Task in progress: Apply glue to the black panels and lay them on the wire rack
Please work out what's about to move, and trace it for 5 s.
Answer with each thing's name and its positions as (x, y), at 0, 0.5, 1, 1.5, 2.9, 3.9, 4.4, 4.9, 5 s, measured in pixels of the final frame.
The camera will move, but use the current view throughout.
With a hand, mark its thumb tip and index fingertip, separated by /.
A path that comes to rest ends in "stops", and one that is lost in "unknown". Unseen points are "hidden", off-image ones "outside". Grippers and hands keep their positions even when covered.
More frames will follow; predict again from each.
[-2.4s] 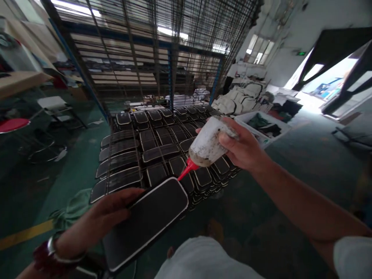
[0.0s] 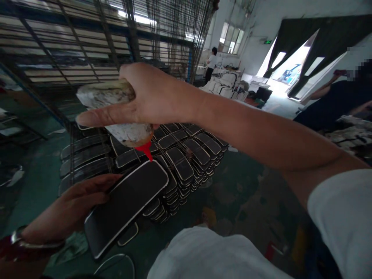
white glue bottle with red nozzle: (119, 115) (141, 95) (167, 113) (167, 119) (179, 133) (162, 192) (168, 193) (168, 204) (166, 209)
black panel with white trim: (128, 206) (117, 207) (114, 219) (109, 221) (110, 212) (111, 213) (101, 207) (103, 210) (103, 210)
left hand: (117, 196)/(125, 180) (101, 199)/(111, 180) (93, 207)/(106, 187) (89, 208)/(104, 187) (97, 205)/(109, 177) (98, 208)/(107, 184) (78, 219)/(66, 211) (87, 230)/(70, 223) (87, 229)/(69, 221)
right hand: (82, 122)/(123, 105) (103, 67)/(138, 90) (165, 95)/(169, 105) (167, 107)/(171, 109) (183, 124)/(186, 125) (170, 202)/(168, 164) (177, 212)/(178, 163) (177, 220)/(181, 178) (175, 227)/(179, 181)

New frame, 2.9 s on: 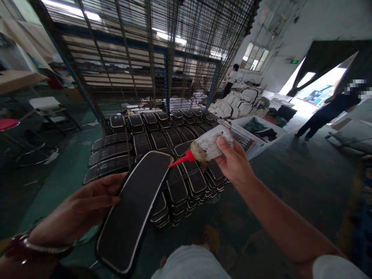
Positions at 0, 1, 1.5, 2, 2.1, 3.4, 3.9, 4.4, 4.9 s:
white glue bottle with red nozzle: (209, 145) (192, 203) (199, 206) (196, 217) (193, 222) (171, 208) (194, 197) (185, 190) (180, 165)
black panel with white trim: (135, 209) (133, 211) (124, 202) (126, 205) (126, 205) (137, 190) (149, 199) (144, 189) (133, 205)
left hand: (128, 201)/(136, 175) (125, 203)/(133, 181) (105, 208)/(99, 199) (110, 222)/(99, 211) (110, 221)/(99, 209) (149, 202)/(141, 204) (112, 219)/(111, 194) (144, 194)/(142, 184) (129, 213)/(136, 199)
right hand: (217, 137)/(215, 138) (202, 216)/(199, 175) (208, 229)/(210, 176) (205, 237)/(210, 192) (203, 244)/(208, 195) (186, 192)/(177, 190) (201, 177)/(186, 179) (195, 178)/(184, 170) (182, 161)/(180, 146)

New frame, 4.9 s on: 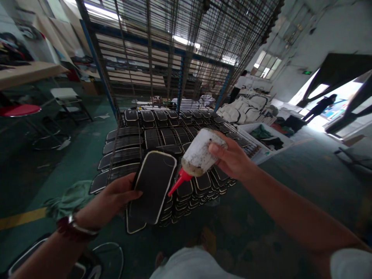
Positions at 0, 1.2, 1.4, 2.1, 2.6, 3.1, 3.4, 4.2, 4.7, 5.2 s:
white glue bottle with red nozzle: (201, 153) (216, 149) (219, 146) (212, 170) (207, 191) (208, 207) (196, 207) (199, 170) (196, 175) (202, 177)
black panel with white trim: (153, 187) (143, 213) (146, 214) (151, 215) (149, 210) (144, 203) (144, 197) (158, 208) (163, 204) (160, 207)
left hand: (150, 193)/(155, 182) (138, 209)/(148, 194) (142, 208)/(152, 196) (150, 202)/(157, 191) (149, 196)/(157, 183) (140, 191)/(148, 179) (137, 191)/(140, 181) (160, 209)/(158, 194) (156, 197)/(162, 187) (155, 199)/(161, 185)
right hand: (207, 148)/(200, 138) (225, 145)/(217, 132) (228, 140)/(224, 136) (219, 167)/(216, 158) (216, 193)/(211, 168) (220, 217)/(214, 178) (208, 195)/(202, 186) (209, 158)/(205, 159) (201, 178)/(204, 160) (205, 188)/(209, 159)

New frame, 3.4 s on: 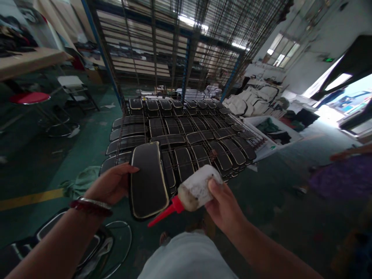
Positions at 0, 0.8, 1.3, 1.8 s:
white glue bottle with red nozzle: (198, 189) (202, 155) (199, 160) (205, 161)
black panel with white trim: (148, 180) (161, 188) (166, 186) (164, 188)
left hand: (141, 173)/(144, 165) (163, 189)/(161, 176) (159, 180)/(165, 170) (158, 180)/(164, 169)
right hand: (210, 178)/(204, 171) (213, 143)/(208, 145) (204, 162)/(208, 146) (208, 171)/(213, 144)

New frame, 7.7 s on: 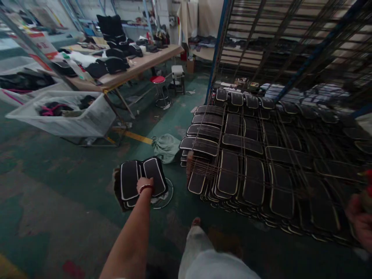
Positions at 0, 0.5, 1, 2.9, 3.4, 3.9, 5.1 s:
white glue bottle with red nozzle: hidden (355, 197) outside hidden outside outside outside
black panel with white trim: (155, 176) (148, 173) (242, 190) hidden (277, 210) hidden (296, 205)
left hand: (153, 177)/(148, 176) (141, 174)/(139, 178) (238, 180)/(234, 166) unknown

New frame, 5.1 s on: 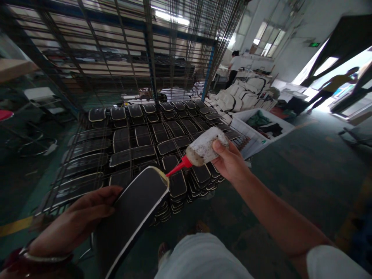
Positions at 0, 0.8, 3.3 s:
white glue bottle with red nozzle: (206, 147) (208, 153) (212, 176)
black panel with white trim: (129, 219) (142, 210) (139, 186)
left hand: (121, 212)/(125, 197) (136, 206)/(135, 189) (125, 198)/(115, 191)
right hand: (213, 143)/(210, 139) (216, 148)/(214, 146) (218, 187)/(224, 158)

